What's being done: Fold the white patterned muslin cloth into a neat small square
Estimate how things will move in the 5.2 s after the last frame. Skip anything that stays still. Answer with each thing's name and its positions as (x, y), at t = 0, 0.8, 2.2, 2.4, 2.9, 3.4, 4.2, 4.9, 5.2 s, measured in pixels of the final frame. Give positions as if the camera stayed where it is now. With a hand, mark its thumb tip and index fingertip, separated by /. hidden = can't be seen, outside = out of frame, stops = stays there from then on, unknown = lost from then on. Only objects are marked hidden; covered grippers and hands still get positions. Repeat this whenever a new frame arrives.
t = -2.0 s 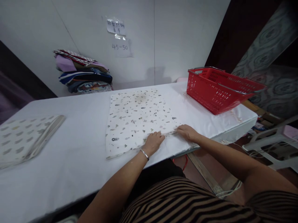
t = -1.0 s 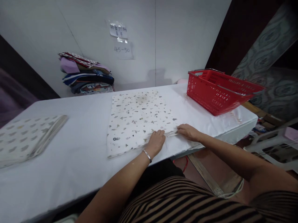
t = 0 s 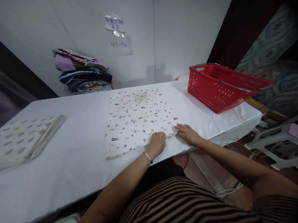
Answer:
left hand: (164, 141)/(165, 140) (166, 138)/(167, 139) (166, 140)/(167, 140) (168, 141)/(168, 141) (163, 143)/(163, 142) (110, 163)/(114, 156) (106, 158)/(106, 162) (109, 155)/(107, 161) (111, 155)/(109, 157)
right hand: (180, 136)/(177, 136) (175, 139)/(172, 139) (188, 134)/(182, 131) (189, 136)/(181, 133) (176, 147)/(170, 138) (176, 148)/(170, 138) (140, 155)/(134, 149) stops

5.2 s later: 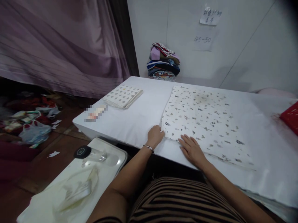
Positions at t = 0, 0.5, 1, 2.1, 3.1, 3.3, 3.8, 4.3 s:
right hand: (182, 147)/(178, 140) (181, 147)/(177, 140) (163, 138)/(161, 136) (161, 134)/(162, 134) (162, 133)/(162, 135) (163, 133)/(162, 134) (161, 135)/(160, 135) (161, 134)/(159, 135)

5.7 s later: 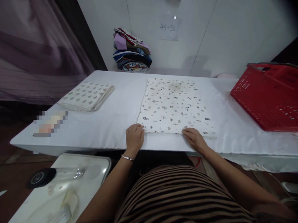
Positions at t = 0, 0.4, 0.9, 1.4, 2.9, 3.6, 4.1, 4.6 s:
left hand: (143, 131)/(144, 127) (157, 131)/(159, 131) (157, 131)/(159, 130) (156, 128)/(158, 129) (155, 133)/(157, 133) stops
right hand: (185, 135)/(181, 133) (182, 133)/(179, 132) (183, 132)/(179, 131) (183, 130)/(179, 130) (166, 126)/(162, 120) (177, 121)/(173, 114) (193, 121)/(190, 114) (198, 125)/(195, 118)

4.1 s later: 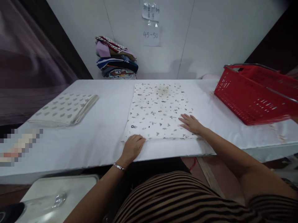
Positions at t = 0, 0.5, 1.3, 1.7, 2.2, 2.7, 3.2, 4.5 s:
left hand: (144, 141)/(146, 140) (143, 142)/(145, 141) (136, 136)/(136, 129) (129, 128)/(128, 124) (129, 126)/(127, 127) (129, 127)/(131, 126) (126, 122)/(129, 125) (129, 116)/(133, 115)
right hand: (182, 124)/(179, 117) (187, 128)/(184, 121) (177, 135)/(174, 127) (169, 125)/(167, 117) (158, 120)/(157, 116) (128, 117)/(132, 118) (130, 116)/(133, 120) (153, 108)/(153, 104)

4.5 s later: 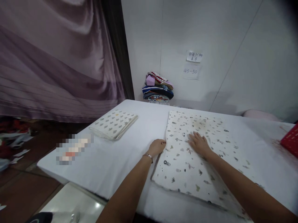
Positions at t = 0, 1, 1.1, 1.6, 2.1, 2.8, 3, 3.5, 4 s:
white patterned muslin cloth: (201, 149) (203, 149) (203, 149) (203, 148) (197, 150) (194, 147) stops
left hand: (164, 145)/(167, 144) (162, 145)/(163, 143) (162, 145)/(162, 142) (162, 145)/(163, 143) (162, 143)/(162, 138) (162, 144)/(165, 143) stops
right hand: (190, 141)/(189, 136) (172, 144)/(173, 137) (167, 149)/(167, 141) (166, 158)/(166, 148) (192, 175)/(188, 161) (211, 164)/(209, 153) (231, 166)/(229, 158) (214, 148)/(214, 141) (206, 143)/(206, 137)

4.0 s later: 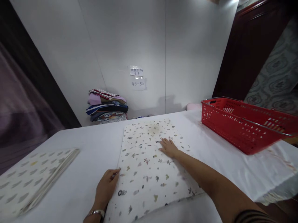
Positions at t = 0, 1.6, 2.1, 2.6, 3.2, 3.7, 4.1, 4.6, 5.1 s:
white patterned muslin cloth: (153, 158) hidden hidden (150, 145) (151, 144) (153, 147) (157, 155) (159, 160) (159, 164)
right hand: (160, 148)/(161, 141) (162, 129)/(164, 126) (160, 124)/(161, 122) (140, 131)/(141, 127) (133, 136)/(135, 132) (127, 144)/(129, 139) (121, 173)/(122, 163) outside/(135, 213) outside/(146, 205)

